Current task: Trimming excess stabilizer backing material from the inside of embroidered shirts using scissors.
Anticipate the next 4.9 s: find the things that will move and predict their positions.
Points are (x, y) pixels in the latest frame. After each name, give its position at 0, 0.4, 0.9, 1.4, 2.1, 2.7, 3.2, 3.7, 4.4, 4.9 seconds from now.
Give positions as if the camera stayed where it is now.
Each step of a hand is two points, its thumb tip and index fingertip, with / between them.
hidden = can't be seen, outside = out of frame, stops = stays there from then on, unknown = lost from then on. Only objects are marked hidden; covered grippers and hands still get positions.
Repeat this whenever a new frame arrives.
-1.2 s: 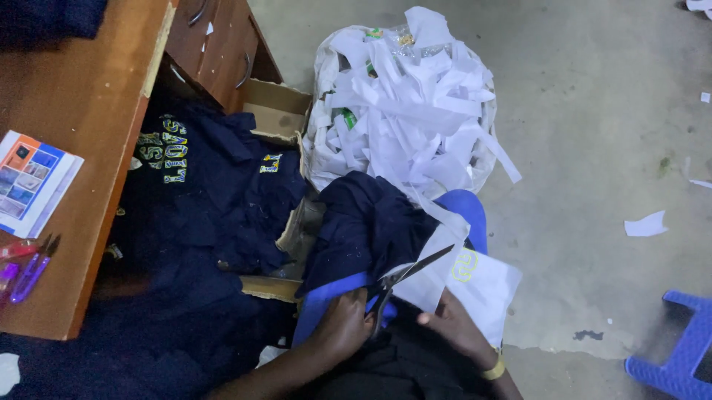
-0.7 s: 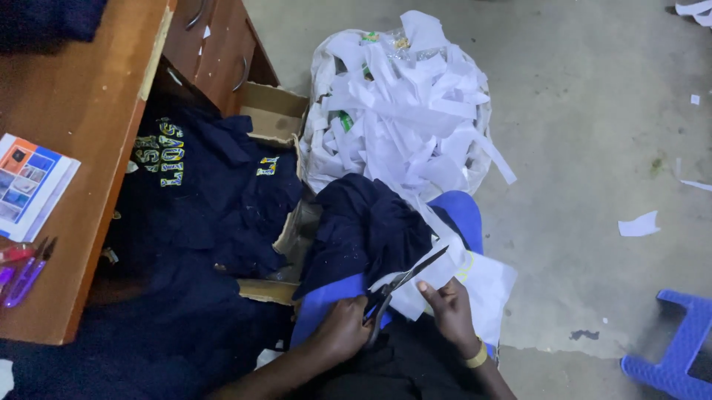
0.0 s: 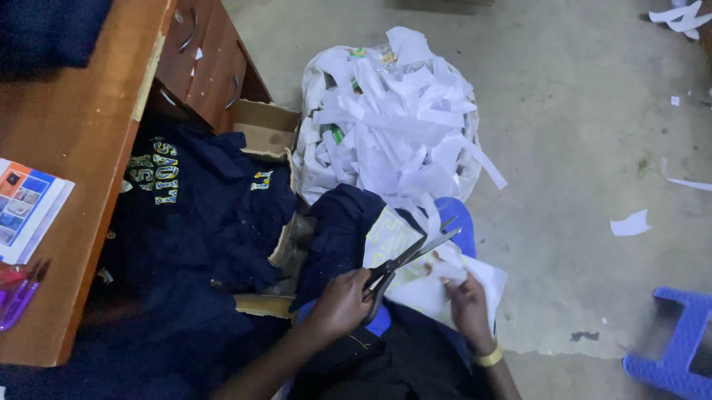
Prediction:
black-handled scissors: (395, 264) (371, 294) (414, 296) (353, 260) (396, 232) (333, 189) (344, 195) (350, 240) (372, 324) (377, 297)
navy embroidered shirt: (362, 242) (366, 242) (369, 241) (378, 246) (368, 242) (356, 248) (366, 250) (382, 243) (370, 245) (357, 243)
white stabilizer backing offcut: (462, 278) (530, 272) (477, 292) (445, 249) (449, 319) (416, 277) (413, 298) (466, 265) (443, 265) (421, 269)
left hand: (372, 297)/(370, 288) (355, 319)/(348, 315) (396, 331)/(393, 324) (381, 289)/(363, 266) (385, 256)/(384, 248) (348, 230)/(343, 219) (353, 231)/(348, 220) (364, 259)/(352, 251) (367, 351)/(367, 345) (347, 349)/(346, 334)
right hand: (445, 283)/(443, 273) (545, 278)/(541, 263) (505, 287)/(483, 271) (465, 230)/(456, 244) (438, 309)/(428, 296) (407, 308)/(412, 279) (404, 302)/(402, 302) (466, 266)/(464, 259) (434, 273)/(432, 254) (416, 290)/(418, 264)

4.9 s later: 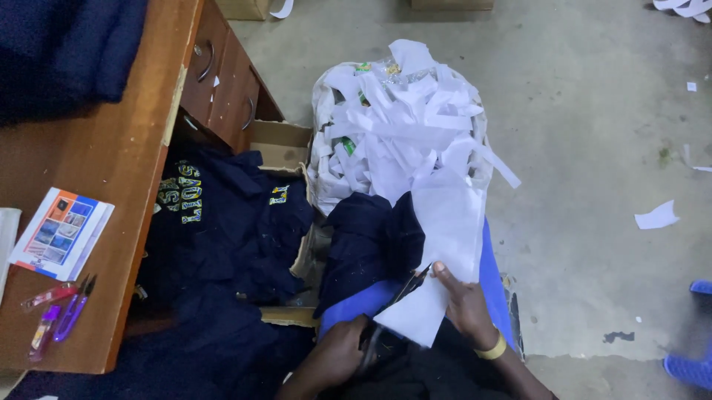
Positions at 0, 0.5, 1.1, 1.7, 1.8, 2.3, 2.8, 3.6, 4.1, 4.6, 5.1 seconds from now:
black-handled scissors: (398, 298) (396, 293) (379, 277) (321, 226) (268, 227) (23, 262) stops
navy embroidered shirt: (376, 244) (365, 243) (370, 249) (359, 249) (362, 247) (359, 239) (366, 240) (381, 226) (369, 230) outside outside
white stabilizer backing offcut: (439, 267) (426, 278) (402, 298) (424, 270) (429, 271) (398, 277) (381, 294) (425, 114) hidden hidden hidden
left hand: (371, 348)/(370, 334) (383, 336)/(372, 332) (382, 317)/(387, 320) (318, 262)/(300, 245) (265, 267)/(249, 252) (29, 297)/(3, 312) (317, 254)/(317, 218) (373, 224)/(350, 197) (389, 249)/(372, 202) outside/(199, 382) (111, 398)/(91, 398)
right hand: (436, 288)/(437, 262) (408, 295)/(408, 279) (390, 321)/(384, 314) (426, 286)/(417, 272) (435, 281)/(433, 281) (414, 297)/(417, 295) (404, 296)/(389, 289) (404, 147)/(417, 125) (401, 244)/(397, 240) (365, 278)/(359, 260) (368, 288)/(362, 272)

